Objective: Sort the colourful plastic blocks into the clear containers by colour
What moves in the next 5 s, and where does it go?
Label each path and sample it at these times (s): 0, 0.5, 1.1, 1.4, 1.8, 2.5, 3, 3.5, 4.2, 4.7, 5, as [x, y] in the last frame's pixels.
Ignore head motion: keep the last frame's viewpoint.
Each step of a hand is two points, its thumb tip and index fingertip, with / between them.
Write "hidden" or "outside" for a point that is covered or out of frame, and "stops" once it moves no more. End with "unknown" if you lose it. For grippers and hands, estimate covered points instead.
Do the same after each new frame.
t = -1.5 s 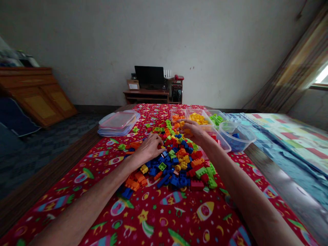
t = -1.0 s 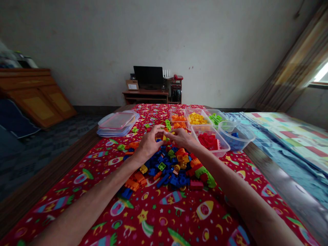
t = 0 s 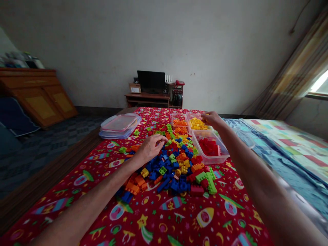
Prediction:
left hand: [164, 142]/[168, 143] [161, 143]/[164, 141] [163, 151]/[169, 149] [162, 146]/[168, 146] [167, 147]/[166, 150] [164, 145]/[168, 141] [163, 146]/[167, 141] [161, 149]/[165, 145] [155, 154]/[161, 152] [170, 146]/[169, 137] [171, 143]/[172, 139]
right hand: [199, 116]/[201, 120] [186, 127]/[183, 127] [174, 151]/[167, 149] [175, 148]/[170, 146] [174, 148]/[170, 145] [178, 141]/[175, 145] [178, 146]/[174, 146] [181, 139]/[180, 142] [196, 134]/[192, 136] [169, 153]/[165, 143] [175, 147]/[172, 144]

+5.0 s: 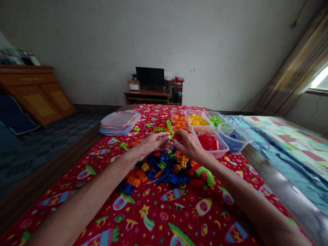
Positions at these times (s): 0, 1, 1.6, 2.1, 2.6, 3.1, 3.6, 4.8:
pile of mixed colourful blocks: [169, 163] [169, 163] [169, 163] [169, 163] [169, 163] [169, 163] [168, 155] [169, 151]
blue block: hidden hidden [170, 145] [167, 147] [224, 115] hidden hidden hidden
left hand: [171, 138]/[172, 135] [165, 153]/[168, 149] [174, 141]/[174, 139] [165, 131]/[172, 131] [169, 136]/[170, 133] [156, 134]/[160, 132] unknown
right hand: [174, 142]/[172, 139] [184, 140]/[180, 141] [169, 149]/[165, 141] [166, 150]/[165, 146] [220, 120]/[220, 116] [187, 137]/[184, 132] [155, 177]/[150, 174] [156, 154]/[154, 151]

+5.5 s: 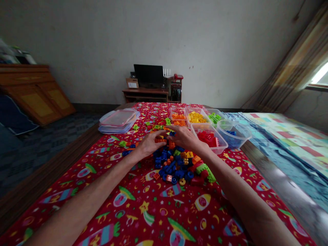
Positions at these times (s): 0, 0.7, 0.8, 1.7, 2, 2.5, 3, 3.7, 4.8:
left hand: [167, 143]/[168, 132] [166, 143]/[169, 134] [166, 143]/[169, 132] [168, 136]/[165, 136] [162, 139]/[159, 135] [151, 155]/[155, 147] [155, 151]/[160, 146] [158, 124]/[160, 125] [168, 151]/[169, 140]
right hand: [170, 137]/[165, 130] [171, 143]/[168, 138] [169, 141]/[168, 138] [174, 139]/[171, 142] [174, 147]/[172, 141] [176, 136]/[178, 139] [179, 113]/[178, 111] [170, 140]/[171, 143] [177, 140]/[173, 136]

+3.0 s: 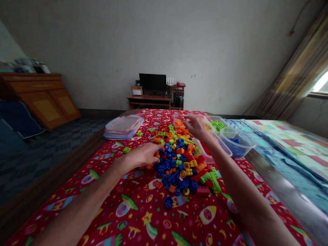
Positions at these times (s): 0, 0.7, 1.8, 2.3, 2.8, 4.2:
blue block with eye picture: hidden hidden [171, 153] [167, 146] [170, 143] [171, 146]
left hand: [159, 159]/[164, 153] [163, 132]/[165, 133] [172, 158]/[173, 147] [168, 150]/[170, 144] [172, 147]/[170, 143] [174, 146]/[173, 137]
right hand: [183, 121]/[182, 119] [174, 148]/[175, 150] [181, 147]/[177, 143] [182, 146]/[174, 146] [176, 144]/[171, 143] [170, 141]/[170, 146]

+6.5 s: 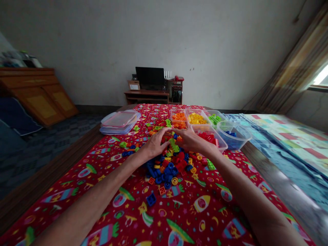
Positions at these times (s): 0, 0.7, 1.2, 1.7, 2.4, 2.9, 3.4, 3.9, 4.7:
lime green block: [173, 144] [169, 136] [180, 128] hidden hidden hidden hidden hidden hidden
long red block: hidden hidden [165, 145] [165, 145] [168, 142] [160, 135] [172, 137] hidden hidden
left hand: [169, 142]/[173, 130] [165, 136]/[163, 129] [163, 128]/[163, 129] [160, 131]/[162, 133] [168, 149]/[171, 139] [161, 137]/[162, 135] [168, 136]/[169, 136] [168, 145]/[172, 141] [165, 146]/[168, 143]
right hand: [176, 142]/[168, 133] [174, 136]/[172, 138] [184, 128]/[183, 129] [213, 105]/[210, 107] [179, 143]/[173, 142] [180, 142]/[177, 143] [177, 140]/[173, 138] [193, 129]/[191, 128] [192, 132]/[189, 134]

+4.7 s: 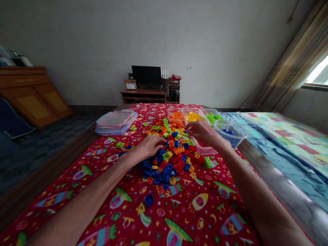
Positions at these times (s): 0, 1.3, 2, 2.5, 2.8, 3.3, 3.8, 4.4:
pile of mixed colourful blocks: [165, 156] [165, 156] [162, 150] [162, 149] [161, 147] [160, 149] [159, 150] [160, 153]
left hand: [162, 145]/[166, 143] [165, 134]/[166, 130] [192, 202]/[201, 183] [172, 174]/[181, 173] [186, 150]/[189, 148] [199, 172]/[205, 171] [174, 152]/[174, 150] [165, 145]/[166, 142]
right hand: [190, 131]/[187, 133] [185, 131]/[184, 130] [191, 125]/[190, 128] [190, 125]/[189, 129] [194, 121]/[193, 126] [193, 123]/[192, 128] [187, 137]/[181, 134] [182, 140]/[178, 142]

